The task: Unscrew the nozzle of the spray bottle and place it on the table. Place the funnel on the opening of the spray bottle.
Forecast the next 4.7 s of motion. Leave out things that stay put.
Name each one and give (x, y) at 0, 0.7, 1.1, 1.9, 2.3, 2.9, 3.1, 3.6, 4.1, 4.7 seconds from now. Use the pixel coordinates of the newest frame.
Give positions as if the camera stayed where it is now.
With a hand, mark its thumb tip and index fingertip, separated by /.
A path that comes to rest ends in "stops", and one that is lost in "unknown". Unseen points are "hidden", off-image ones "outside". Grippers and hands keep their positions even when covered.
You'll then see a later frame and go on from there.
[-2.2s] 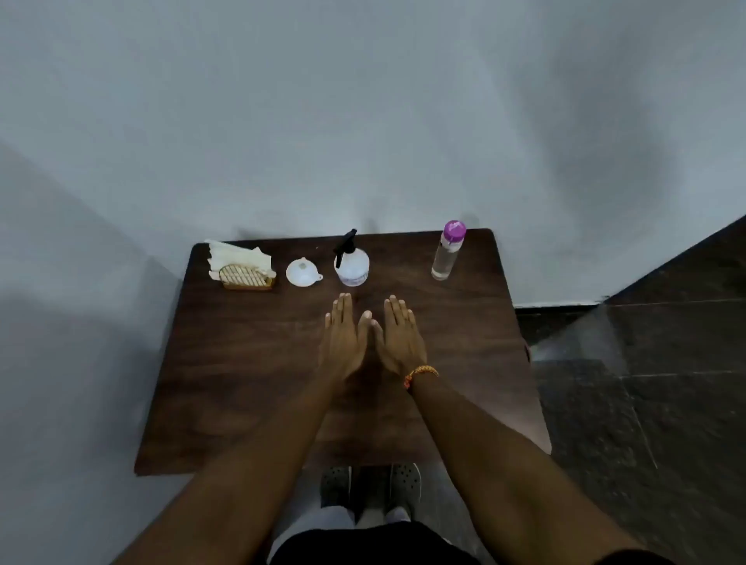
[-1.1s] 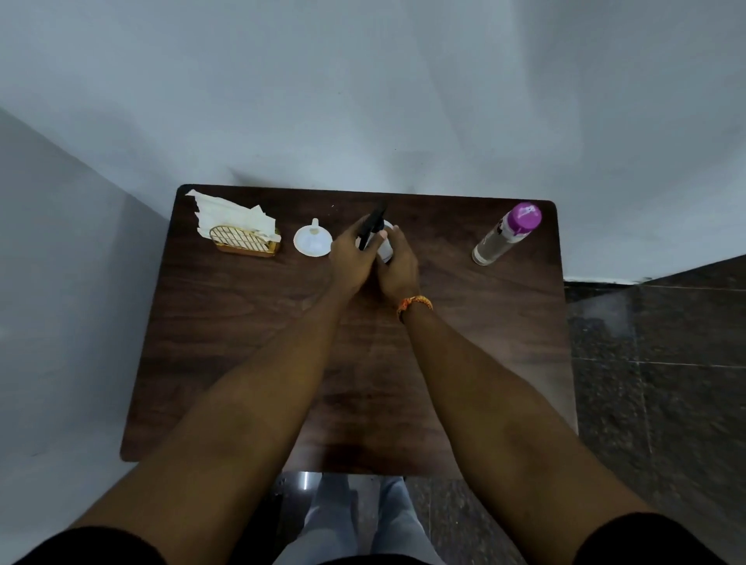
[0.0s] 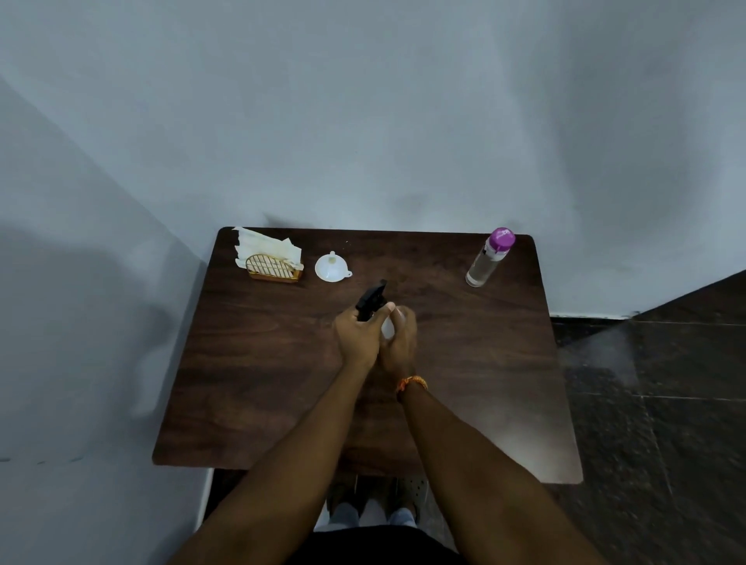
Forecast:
white spray bottle body: (387, 328) (388, 341) (385, 345) (381, 343) (387, 344) (382, 354) stops
black spray nozzle with tube: (372, 301) (372, 311) (367, 315) (318, 279) (296, 288) (346, 343) (343, 347) (340, 351) (346, 354) (346, 354)
white plastic funnel: (332, 268) (332, 268) (332, 268) (332, 268) (332, 268) (332, 268) (332, 268) (332, 268) (337, 266) (361, 269)
left hand: (391, 306)/(381, 305) (390, 333)/(379, 312) (379, 335)/(372, 322) (346, 291)/(339, 270) (324, 304)/(310, 292) (358, 363)/(345, 359) (359, 362)/(345, 362) (344, 351)/(326, 363) (331, 271)/(329, 258) (347, 261)/(346, 259)
right hand: (379, 315)/(382, 311) (376, 335)/(380, 327) (369, 340)/(380, 324) (369, 343)/(384, 333) (376, 350)/(390, 336) (371, 360)/(387, 344) (370, 362)/(385, 344) (364, 366)/(403, 332) (397, 367)/(424, 329) (399, 289)/(399, 284)

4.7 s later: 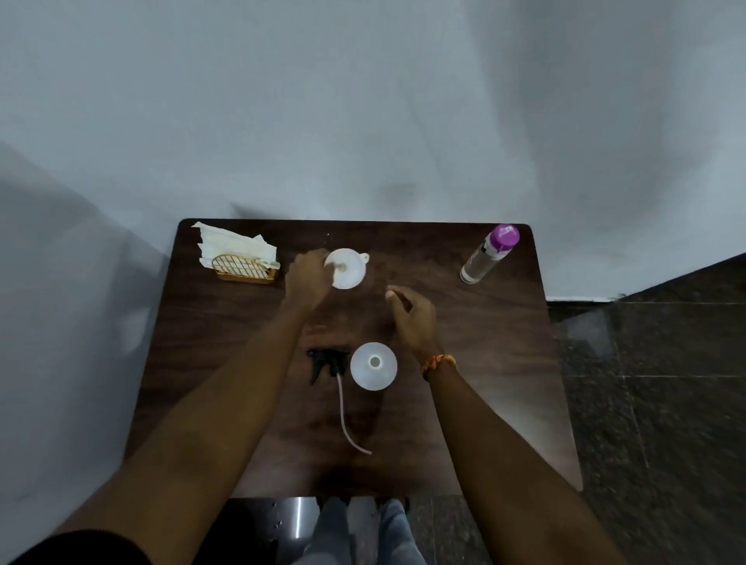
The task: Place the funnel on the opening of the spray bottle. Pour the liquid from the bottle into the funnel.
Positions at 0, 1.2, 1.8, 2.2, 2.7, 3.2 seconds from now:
white plastic funnel: (345, 268) (375, 342) (373, 354) (374, 355) (376, 360) (376, 360)
left hand: (328, 262)/(327, 260) (354, 339)/(356, 359) (366, 354)/(366, 343) (369, 354)/(371, 343) (443, 271)/(439, 267) (504, 256)/(506, 219)
right hand: (390, 295)/(389, 289) (395, 340)/(392, 360) (386, 357)/(382, 357) (380, 359)/(385, 351) (460, 301)/(478, 287) (482, 262)/(515, 241)

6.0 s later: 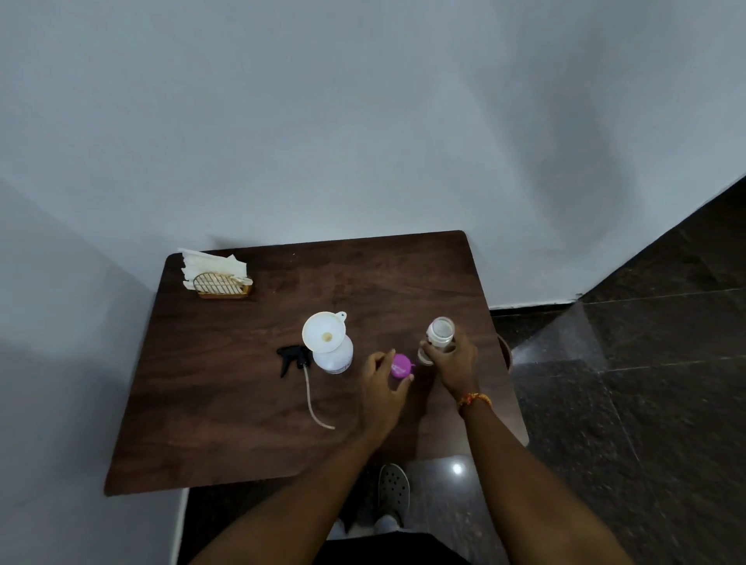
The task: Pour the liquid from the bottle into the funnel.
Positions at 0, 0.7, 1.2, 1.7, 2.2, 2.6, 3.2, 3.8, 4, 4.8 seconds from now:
clear plastic bottle: (436, 341) (438, 341) (409, 345) (368, 353) (362, 369) (358, 376) (368, 372) (375, 369) stops
left hand: (409, 378)/(392, 352) (408, 402)/(391, 366) (370, 345)/(369, 331) (299, 320)/(291, 310) (303, 333)/(299, 320) stops
right hand: (421, 347)/(436, 328) (423, 351)/(441, 327) (393, 354)/(408, 322) (347, 360)/(354, 315) (328, 368)/(342, 333) (321, 372)/(339, 337) (334, 370)/(346, 335) (345, 363)/(356, 328) stops

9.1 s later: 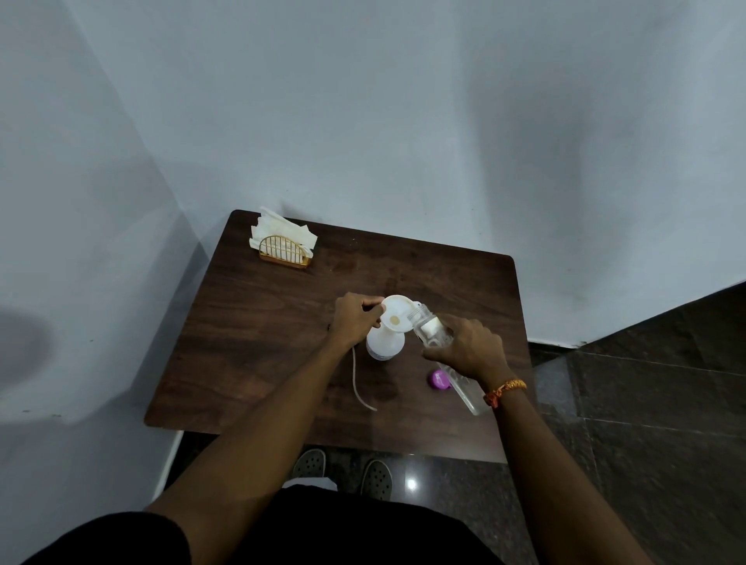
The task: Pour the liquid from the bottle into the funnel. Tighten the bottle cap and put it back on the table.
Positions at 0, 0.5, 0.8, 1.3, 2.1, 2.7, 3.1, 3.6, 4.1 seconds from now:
clear plastic bottle: (450, 358) (451, 357) (452, 358) (452, 357) (452, 357) (450, 356) (443, 355) (464, 339) (500, 353)
left hand: (380, 306)/(380, 298) (381, 307)/(381, 298) (381, 307)/(381, 298) (382, 308)/(381, 299) (382, 311)/(380, 301) (383, 308)/(378, 301) (380, 292)/(380, 286) (440, 316)/(448, 309) (461, 390)/(457, 377)
right hand: (423, 346)/(435, 317) (425, 346)/(437, 317) (423, 346)/(436, 318) (423, 347)/(437, 318) (425, 346)/(437, 321) (422, 347)/(434, 323) (418, 346)/(430, 324) (447, 336)/(465, 321) (485, 355)/(503, 341)

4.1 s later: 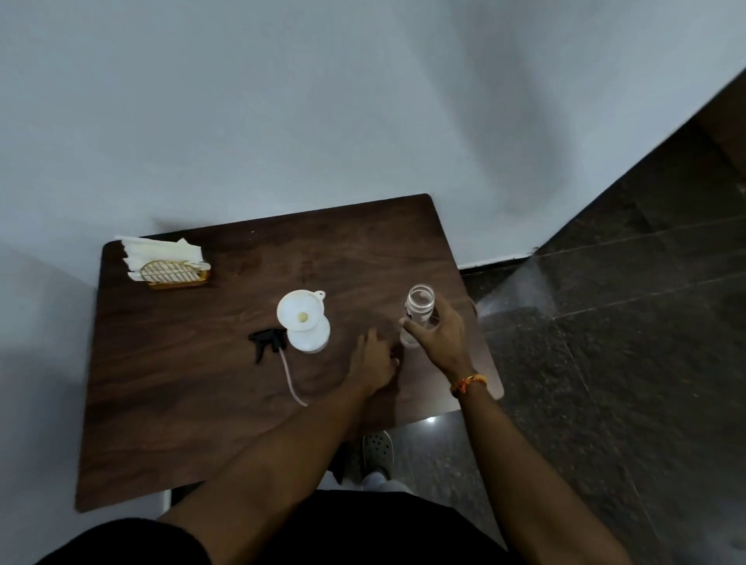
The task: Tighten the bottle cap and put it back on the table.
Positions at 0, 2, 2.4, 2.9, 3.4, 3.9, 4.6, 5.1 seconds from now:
clear plastic bottle: (416, 315) (399, 307) (398, 306) (394, 295) (390, 286) (387, 236) (378, 224) (380, 224)
purple bottle cap: hidden (405, 279) (400, 275) (400, 256) (389, 247) (391, 201) (382, 191) (383, 196)
left hand: (397, 359)/(393, 345) (409, 275)/(397, 255) (413, 282)/(401, 254) (420, 269)/(380, 226) (408, 256)/(390, 226) (405, 218)/(382, 191) (387, 211)/(374, 194) (359, 208)/(342, 205)
right hand: (401, 322)/(417, 300) (388, 300)/(399, 270) (385, 301)/(392, 275) unknown

